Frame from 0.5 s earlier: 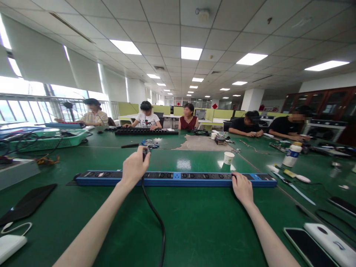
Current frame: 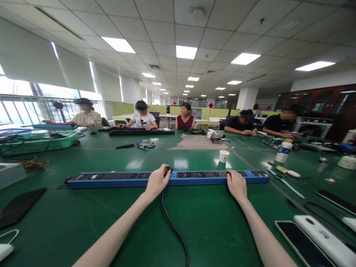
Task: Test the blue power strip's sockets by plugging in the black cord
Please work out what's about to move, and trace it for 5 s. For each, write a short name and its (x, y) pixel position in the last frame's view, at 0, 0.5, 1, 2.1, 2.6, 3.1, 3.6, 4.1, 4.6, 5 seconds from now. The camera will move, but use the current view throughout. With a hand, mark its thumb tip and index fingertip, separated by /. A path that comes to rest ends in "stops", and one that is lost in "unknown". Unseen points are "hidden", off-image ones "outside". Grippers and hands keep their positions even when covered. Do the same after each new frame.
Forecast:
black power cord with plug: (170, 220) (173, 220) (174, 220) (195, 223) (195, 222) (196, 211) (206, 218) (218, 214) (207, 212) (189, 206)
left hand: (170, 172)/(170, 169) (175, 173)/(174, 172) (176, 174)/(175, 170) (198, 173)/(197, 172) (198, 174)/(196, 173) (197, 158)/(194, 155) (218, 173)/(212, 164) (193, 176)/(194, 172) (221, 182)/(221, 182) (206, 164)/(205, 170)
right hand: (230, 175)/(227, 172) (231, 175)/(228, 172) (231, 175)/(228, 172) (231, 175)/(228, 172) (231, 175)/(228, 172) (230, 174)/(228, 172) (211, 168)/(211, 168) (217, 166)/(217, 166) (214, 164)/(212, 165) (212, 168)/(209, 174)

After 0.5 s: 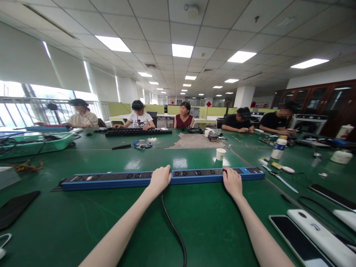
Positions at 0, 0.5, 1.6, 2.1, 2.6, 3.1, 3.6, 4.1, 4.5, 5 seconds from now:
black power cord with plug: (169, 219) (169, 218) (190, 221) (191, 219) (191, 208) (201, 216) (214, 211) (202, 209) (184, 204) (199, 190)
left hand: (171, 172)/(170, 171) (171, 173)/(170, 169) (194, 171)/(193, 170) (194, 172)/(192, 172) (192, 156)/(189, 153) (213, 171)/(207, 162) (189, 175)/(190, 171) (216, 180)/(215, 180) (200, 162)/(200, 168) (202, 174)/(201, 179)
right hand: (226, 173)/(224, 170) (226, 173)/(223, 170) (226, 172)/(224, 170) (226, 173)/(223, 170) (225, 172)/(224, 169) (207, 166)/(207, 166) (213, 164)/(212, 164) (210, 162)/(208, 163) (206, 166)/(204, 172) (216, 153)/(216, 154)

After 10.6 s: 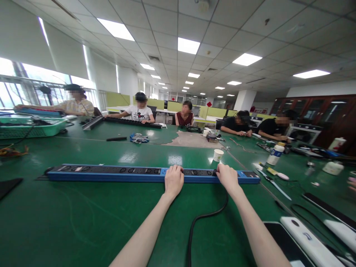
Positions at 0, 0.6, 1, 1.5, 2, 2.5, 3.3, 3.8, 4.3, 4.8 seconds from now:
black power cord with plug: (214, 214) (215, 213) (230, 206) (237, 212) (237, 214) (241, 211) (246, 214) (243, 215) (244, 213) (242, 216)
right hand: (219, 172)/(220, 171) (218, 170)/(219, 169) (234, 157)/(234, 156) (241, 170)/(240, 170) (238, 171)/(238, 172) (246, 166)/(247, 164) (247, 172)/(246, 170) (245, 172)/(243, 171) (249, 169)/(247, 168) (252, 181)/(245, 175)

